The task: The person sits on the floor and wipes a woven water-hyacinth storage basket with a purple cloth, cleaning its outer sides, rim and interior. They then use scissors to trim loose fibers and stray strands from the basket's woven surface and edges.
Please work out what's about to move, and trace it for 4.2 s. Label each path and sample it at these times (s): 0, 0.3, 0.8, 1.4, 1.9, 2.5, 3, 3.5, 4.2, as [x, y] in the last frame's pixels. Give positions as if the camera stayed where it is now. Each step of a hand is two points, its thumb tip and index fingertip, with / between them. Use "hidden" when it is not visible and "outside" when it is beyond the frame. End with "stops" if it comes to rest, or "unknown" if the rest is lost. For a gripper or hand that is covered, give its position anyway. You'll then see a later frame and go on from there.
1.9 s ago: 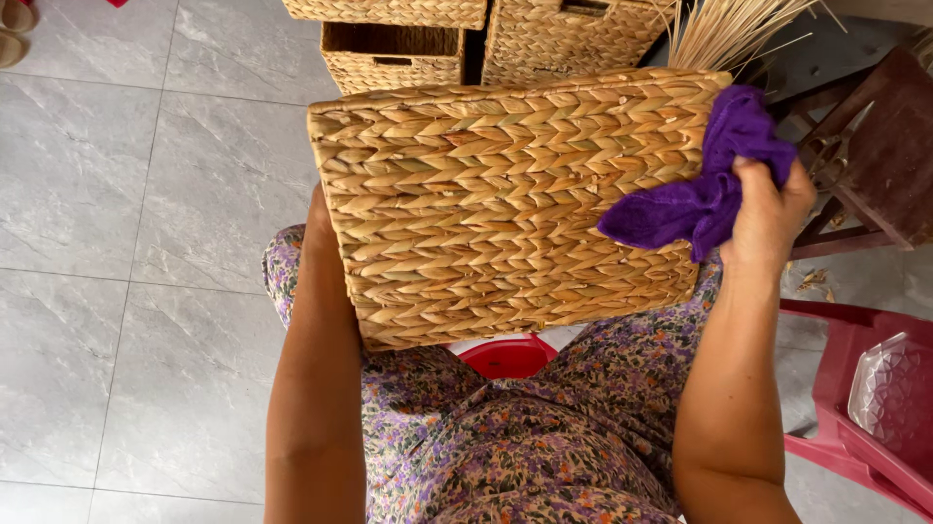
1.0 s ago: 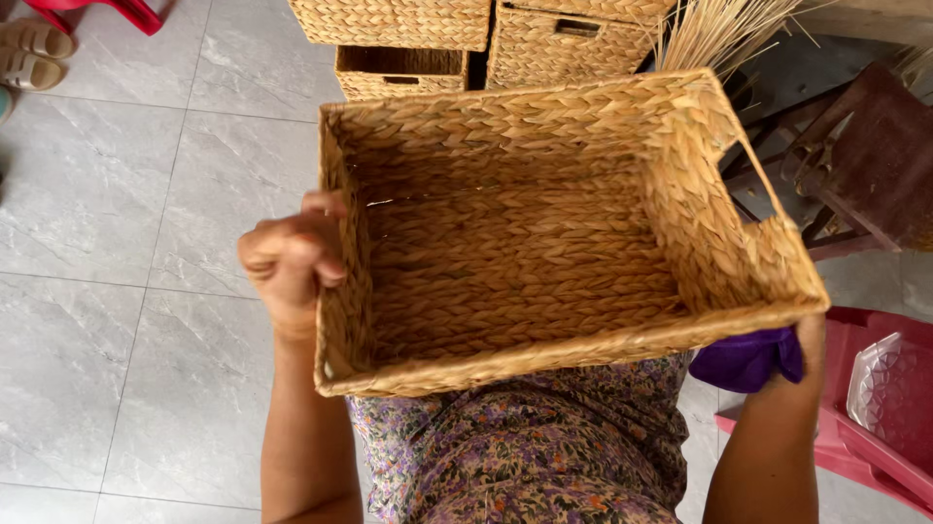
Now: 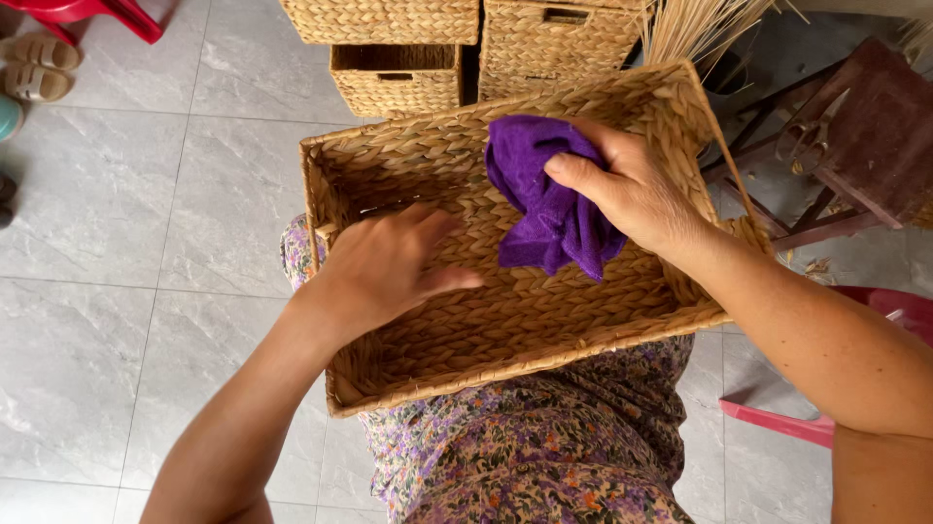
purple cloth: [551, 192] [551, 155] [495, 137] [563, 145] [587, 108] [590, 124] [523, 127] [530, 100] [533, 148]
left hand: [480, 283]/[450, 223] [510, 154]/[501, 154] [426, 63]/[447, 78] [448, 113]/[435, 93] [387, 77]/[409, 18] [434, 128]/[429, 40] [351, 56]/[332, 5] [360, 42]/[342, 18] [445, 90]/[456, 104]
right hand: [550, 164]/[541, 144] [568, 160]/[565, 103] [598, 120]/[600, 124] [695, 66]/[660, 90] [721, 53]/outside [743, 47]/outside [688, 96]/[707, 32] [742, 57]/[748, 40] [638, 76]/[629, 93]

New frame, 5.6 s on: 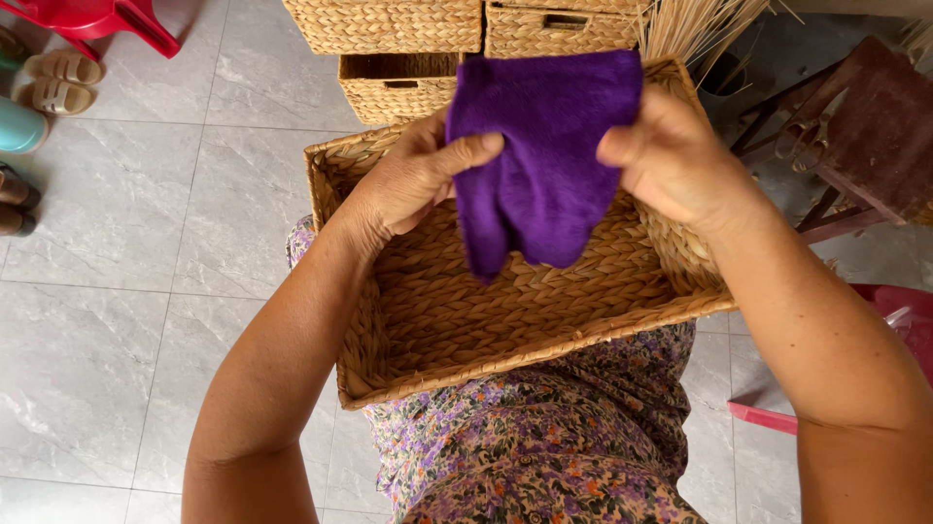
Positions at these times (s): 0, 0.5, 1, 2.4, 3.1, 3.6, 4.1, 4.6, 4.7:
woven water-hyacinth basket: [525, 240] [525, 240] [525, 240] [524, 239] [524, 182] [535, 184] [532, 196] stops
purple cloth: [542, 153] [520, 148] [545, 183] [649, 135] [437, 273] [546, 235] [519, 237] [542, 233] [622, 216]
left hand: [493, 147]/[504, 126] [475, 148]/[441, 62] [498, 224]/[509, 185] [306, 175]/[278, 103] [347, 222]/[297, 170] [349, 254]/[309, 194] [354, 243]/[297, 194] stops
right hand: [591, 151]/[571, 116] [573, 159]/[576, 85] [568, 188]/[564, 159] [682, 149]/[674, 96] [442, 317]/[449, 264] [567, 266]/[557, 252] [492, 287]/[494, 257] [545, 270]/[540, 258] [610, 255]/[601, 238]

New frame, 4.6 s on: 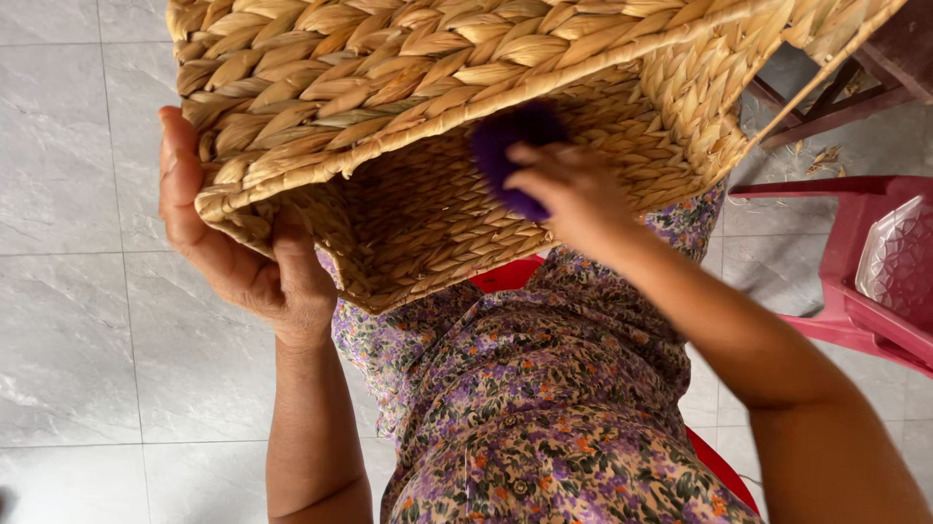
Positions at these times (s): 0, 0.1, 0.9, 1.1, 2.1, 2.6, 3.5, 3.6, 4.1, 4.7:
woven water-hyacinth basket: [503, 124] [498, 127] [491, 125] [489, 133] [490, 127] [495, 128] [492, 129] [492, 124] [491, 139] [486, 131]
purple cloth: [519, 154] [609, 126] [477, 193] [619, 134] [606, 133] [391, 229] [415, 209] [394, 214] [605, 139] [410, 233]
left hand: [286, 209]/[183, 157] [287, 210]/[190, 157] [303, 215]/[196, 178] [320, 212]/[228, 181] [314, 219]/[230, 178] [305, 219]/[222, 176] [310, 220]/[230, 166] [309, 221]/[229, 167] [319, 211]/[242, 167] [313, 225]/[238, 170]
right hand: [524, 197]/[519, 184] [596, 173]/[586, 154] [497, 237]/[477, 219] [624, 179]/[605, 151] [623, 174]/[591, 145] [415, 275]/[374, 247] [440, 246]/[409, 222] [418, 257]/[381, 232] [625, 181]/[596, 151] [439, 266]/[413, 251]

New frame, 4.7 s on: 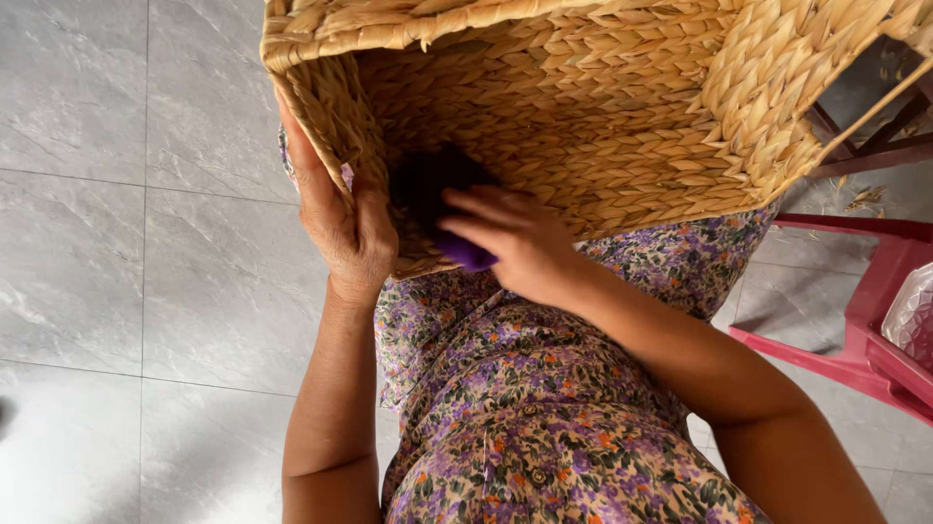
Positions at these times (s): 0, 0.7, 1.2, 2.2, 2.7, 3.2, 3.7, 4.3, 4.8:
woven water-hyacinth basket: [551, 105] [559, 101] [587, 56] [581, 45] [608, 44] [580, 54] [537, 12] outside outside
purple cloth: [446, 204] [455, 179] [663, 120] [663, 108] [451, 152] [656, 118] [627, 123] [567, 151] [566, 157]
left hand: [352, 179]/[286, 107] [354, 180]/[293, 110] [363, 165]/[302, 84] [388, 170]/[345, 101] [396, 168]/[385, 134] [396, 188]/[386, 157] [307, 116]/[291, 53] outside [401, 151]/[285, 65]
right hand: [470, 243]/[447, 223] [481, 229]/[448, 201] [677, 174]/[645, 130] [680, 147]/[645, 120] [481, 185]/[451, 160] [681, 166]/[642, 135] [648, 135]/[635, 98] [581, 202]/[553, 163] [576, 206]/[549, 169]

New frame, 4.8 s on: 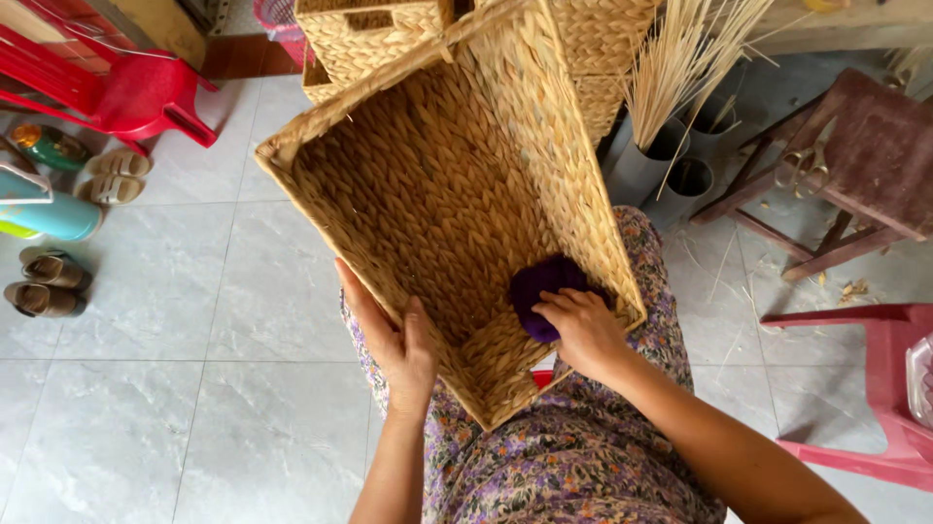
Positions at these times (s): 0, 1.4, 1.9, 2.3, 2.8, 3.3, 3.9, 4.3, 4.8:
purple cloth: [550, 295] [558, 280] [484, 339] [554, 287] [502, 326] [556, 297] [555, 305] stops
left hand: [410, 304]/[332, 259] [420, 316]/[353, 265] [414, 319]/[346, 264] [416, 316]/[348, 265] [414, 316]/[343, 262] [404, 317]/[332, 262] [406, 307]/[338, 271] [401, 140]/[366, 67] [437, 58]/[401, 49]
right hand: [568, 334]/[538, 306] [573, 316]/[550, 300] [506, 375]/[480, 363] [575, 315]/[550, 305] [541, 348]/[507, 337] [582, 332]/[553, 310] [582, 341]/[552, 319] [582, 342]/[551, 318] [576, 347]/[547, 320]

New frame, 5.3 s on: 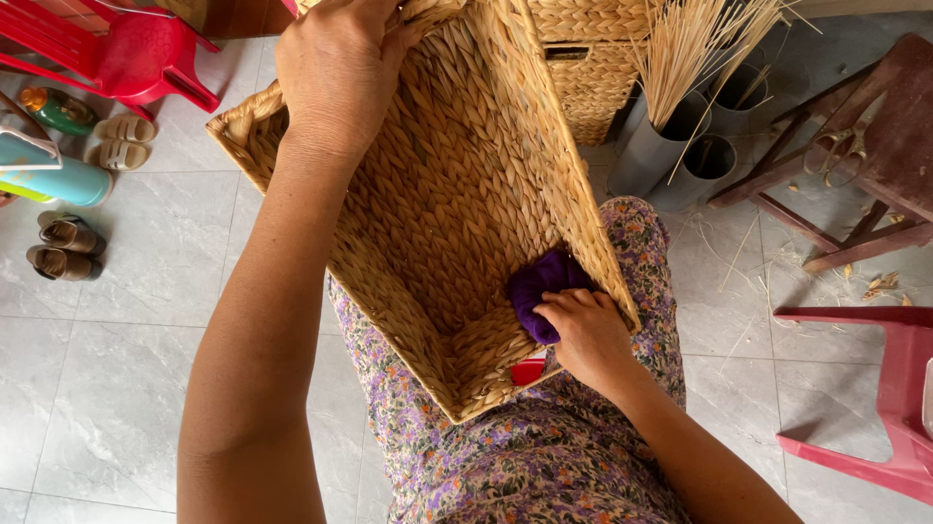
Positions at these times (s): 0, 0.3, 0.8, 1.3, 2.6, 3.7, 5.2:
woven water-hyacinth basket: [437, 189] [438, 189] [437, 189] [442, 185] [422, 232] [503, 260] [502, 249]
purple cloth: [548, 293] [547, 293] [545, 294] [547, 294] [507, 293] [606, 272] [493, 314]
left hand: [413, 31]/[389, 7] [424, 35]/[396, 7] [406, 43]/outside [290, 161]/[207, 98] [390, 150]/[468, 50] [387, 233]/[401, 201] [346, 332]/[304, 288]
right hand: [569, 336]/[542, 305] [568, 337]/[542, 306] [567, 336]/[541, 307] [568, 337]/[542, 308] [525, 342]/[520, 309] [609, 319]/[605, 295] [537, 350]/[498, 336]

